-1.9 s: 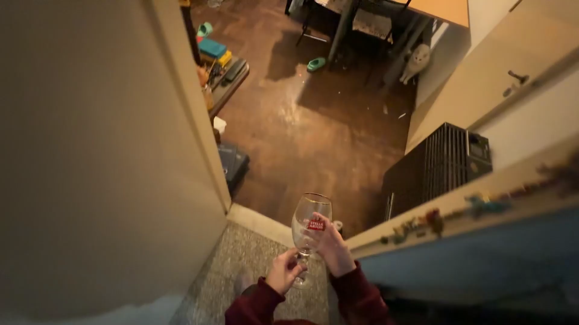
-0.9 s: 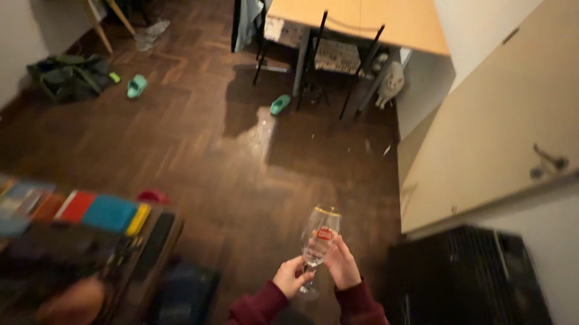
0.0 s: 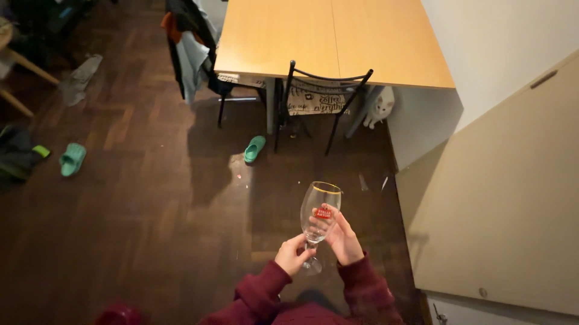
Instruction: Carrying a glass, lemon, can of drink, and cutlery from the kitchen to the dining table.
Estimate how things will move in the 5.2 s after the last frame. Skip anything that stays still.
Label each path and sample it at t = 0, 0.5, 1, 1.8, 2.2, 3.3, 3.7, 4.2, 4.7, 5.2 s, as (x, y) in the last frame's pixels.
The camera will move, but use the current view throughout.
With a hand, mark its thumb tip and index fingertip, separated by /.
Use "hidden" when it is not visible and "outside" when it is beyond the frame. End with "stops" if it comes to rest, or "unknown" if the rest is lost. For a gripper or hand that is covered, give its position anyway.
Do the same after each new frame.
stemmed beer glass with red logo: (318, 219) (337, 118) (342, 41) outside (326, 1) (323, 2) (323, 2) (323, 2) (323, 2) hidden
left hand: (314, 251)/(313, 241) (331, 152)/(331, 147) (338, 77)/(337, 70) (319, 13)/(318, 13) (315, 13)/(314, 17) (306, 42)/(306, 46) (311, 51)/(314, 53) (305, 51)/(308, 51) (284, 76)/(284, 75) (265, 144)/(262, 142)
right hand: (340, 214)/(323, 205) (353, 117)/(340, 117) (344, 53)/(343, 47) (328, 9)/outside (322, 20)/(327, 8) (329, 42)/(332, 36) (328, 52)/(325, 53) (317, 46)/(313, 47) (289, 62)/(287, 64) (251, 123)/(254, 129)

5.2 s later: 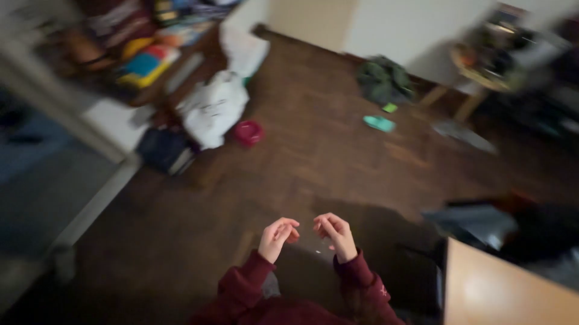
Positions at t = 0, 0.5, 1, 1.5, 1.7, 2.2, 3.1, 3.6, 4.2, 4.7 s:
left hand: (290, 224)/(296, 225) (187, 223)/(193, 217) (137, 169)/(142, 164) (75, 165)/(81, 161) (8, 158)/(16, 155) outside outside outside outside outside
right hand: (323, 219)/(316, 222) (205, 193)/(202, 199) (151, 150)/(146, 153) (86, 145)/(83, 149) (26, 143)/(24, 148) outside outside outside outside outside

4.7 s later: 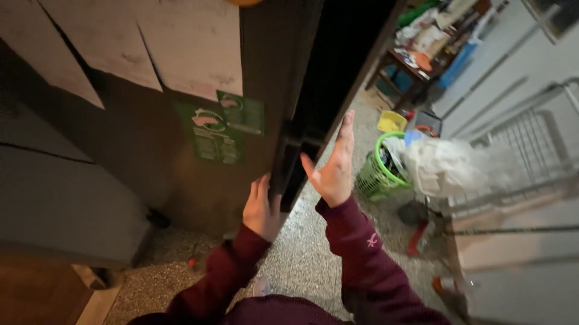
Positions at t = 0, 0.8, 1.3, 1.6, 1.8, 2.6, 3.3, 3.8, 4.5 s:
yellow lemon: hidden hidden (436, 123) (436, 123) (436, 123) (436, 123) (436, 123) (427, 105) (452, 100)
grey lower refrigerator door: (297, 173) (321, 125) (374, 125) (399, 128) (405, 128) (401, 129) (407, 112) stops
left hand: (277, 195)/(269, 173) (326, 185)/(313, 175) (404, 209)/(398, 198) (416, 218)/(413, 211) (417, 220)/(413, 212) (415, 224)/(413, 218) (419, 178)/(418, 172) (402, 170)/(401, 166) (395, 174)/(393, 172)
right hand: (306, 154)/(348, 115) (355, 152)/(359, 118) (465, 147)/(470, 120) (523, 128)/(519, 105) (531, 124)/(528, 101) (512, 103)/(527, 86) (470, 110)/(474, 104) (407, 119)/(432, 95) (430, 115)/(456, 96)

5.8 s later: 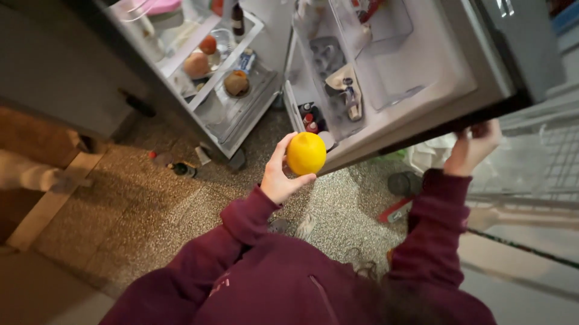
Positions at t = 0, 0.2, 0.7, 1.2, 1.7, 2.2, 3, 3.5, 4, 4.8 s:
yellow lemon: (306, 153) (280, 156) (163, 211) outside outside outside outside outside outside outside
grey lower refrigerator door: (398, 81) (374, 82) (264, 69) (218, 124) (100, 187) hidden hidden hidden hidden hidden
left hand: (315, 178)/(295, 134) (292, 176)/(268, 134) (199, 220)/(156, 185) (82, 301)/(5, 291) outside outside outside outside outside outside
right hand: (470, 115)/(474, 111) (418, 135)/(430, 125) (272, 114)/(283, 111) (227, 68)/(239, 77) outside outside outside outside outside outside

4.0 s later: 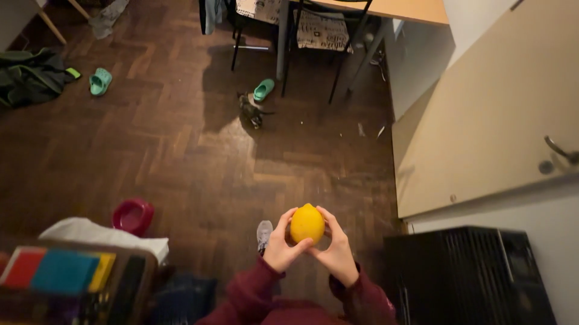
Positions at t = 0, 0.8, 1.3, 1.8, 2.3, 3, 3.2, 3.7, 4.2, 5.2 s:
yellow lemon: (307, 225) (332, 13) outside outside outside outside outside outside outside hidden
left hand: (311, 243)/(298, 210) (329, 66)/(321, 53) (341, 8)/(332, 3) outside outside outside outside outside (366, 1)/outside (395, 96)/(406, 100)
right hand: (303, 247)/(317, 209) (324, 67)/(337, 46) (337, 12)/outside outside outside (313, 1)/outside outside outside (378, 10)/(380, 10) (384, 110)/(390, 115)

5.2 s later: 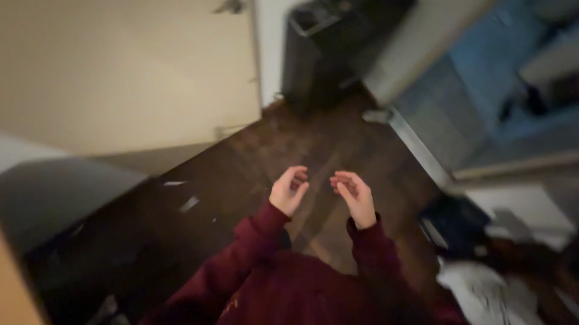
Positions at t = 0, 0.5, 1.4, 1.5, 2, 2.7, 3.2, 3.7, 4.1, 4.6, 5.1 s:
left hand: (306, 185)/(304, 169) (397, 138)/(405, 125) (550, 108)/(557, 100) (557, 98)/(563, 90) outside outside outside outside outside stops
right hand: (340, 184)/(337, 175) (422, 170)/(426, 163) (557, 128)/(560, 124) (566, 116)/(568, 112) outside outside outside outside outside outside outside

